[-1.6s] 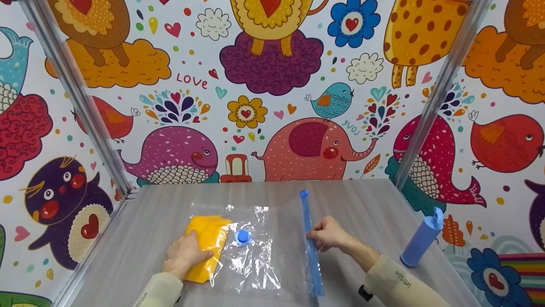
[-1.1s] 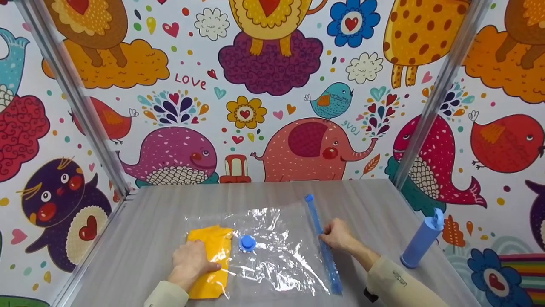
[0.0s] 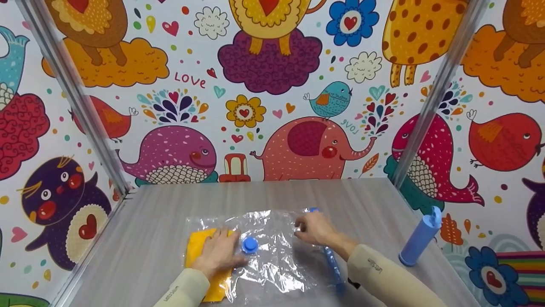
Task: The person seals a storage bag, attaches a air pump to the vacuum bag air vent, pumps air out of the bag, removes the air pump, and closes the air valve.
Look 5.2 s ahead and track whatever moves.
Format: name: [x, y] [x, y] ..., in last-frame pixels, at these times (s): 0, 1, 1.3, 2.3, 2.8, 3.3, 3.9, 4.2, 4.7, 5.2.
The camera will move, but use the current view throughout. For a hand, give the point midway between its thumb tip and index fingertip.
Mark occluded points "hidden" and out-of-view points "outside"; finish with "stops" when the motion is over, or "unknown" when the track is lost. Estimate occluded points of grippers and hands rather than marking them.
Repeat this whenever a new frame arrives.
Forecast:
left hand: [243, 248] [252, 257] [253, 259] [245, 263] [246, 258] [240, 254] stops
right hand: [297, 235] [260, 251] [256, 258] stops

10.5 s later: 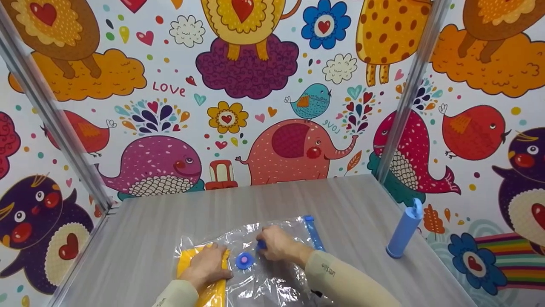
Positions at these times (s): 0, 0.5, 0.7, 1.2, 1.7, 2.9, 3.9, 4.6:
round blue valve cap: [261, 245] [275, 238] [283, 236] [302, 231] [320, 230] [337, 226] hidden hidden
right hand: [262, 254] [275, 246] [280, 242] [300, 237] [316, 236] [334, 232] [350, 226] [349, 229]

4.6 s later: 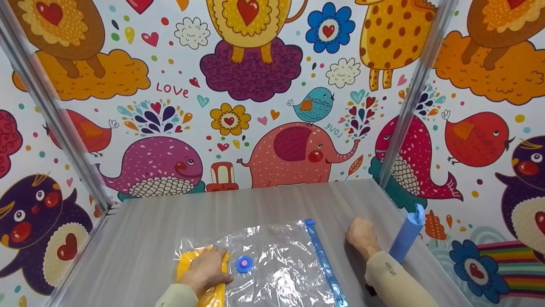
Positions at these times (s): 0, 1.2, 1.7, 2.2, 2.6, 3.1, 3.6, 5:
light blue hand air pump: [408, 235] [408, 235] [408, 235] [408, 235] [408, 235] [408, 235] [407, 235] [399, 225]
right hand: [350, 234] [333, 227] [345, 211] [367, 194] [400, 189] [424, 205] [415, 218] [400, 211]

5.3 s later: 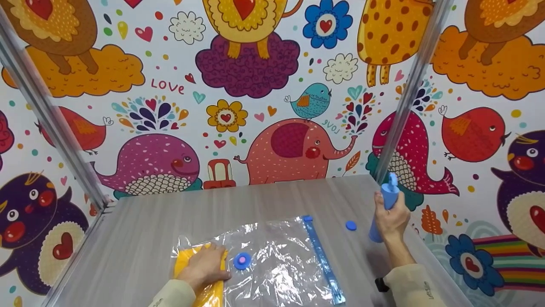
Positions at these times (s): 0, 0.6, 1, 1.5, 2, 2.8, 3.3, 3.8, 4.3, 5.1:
light blue hand air pump: [385, 210] [339, 206] [327, 209] [310, 210] [294, 215] [265, 229] [253, 232] [248, 235] [242, 239] [242, 240]
left hand: [227, 266] [227, 266] [227, 266] [227, 266] [227, 266] [227, 266] [227, 266] [228, 266] [227, 267] [237, 253]
right hand: [383, 197] [334, 197] [320, 200] [304, 202] [289, 208] [260, 215] [249, 220] [244, 221] [236, 231] [235, 234]

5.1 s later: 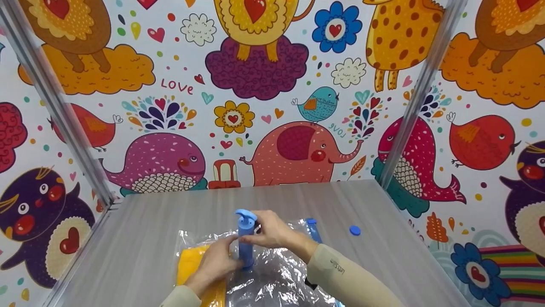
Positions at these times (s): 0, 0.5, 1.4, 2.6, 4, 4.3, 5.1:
left hand: [240, 254] [250, 249] [250, 251] [253, 248] [251, 250] [250, 251] [254, 245]

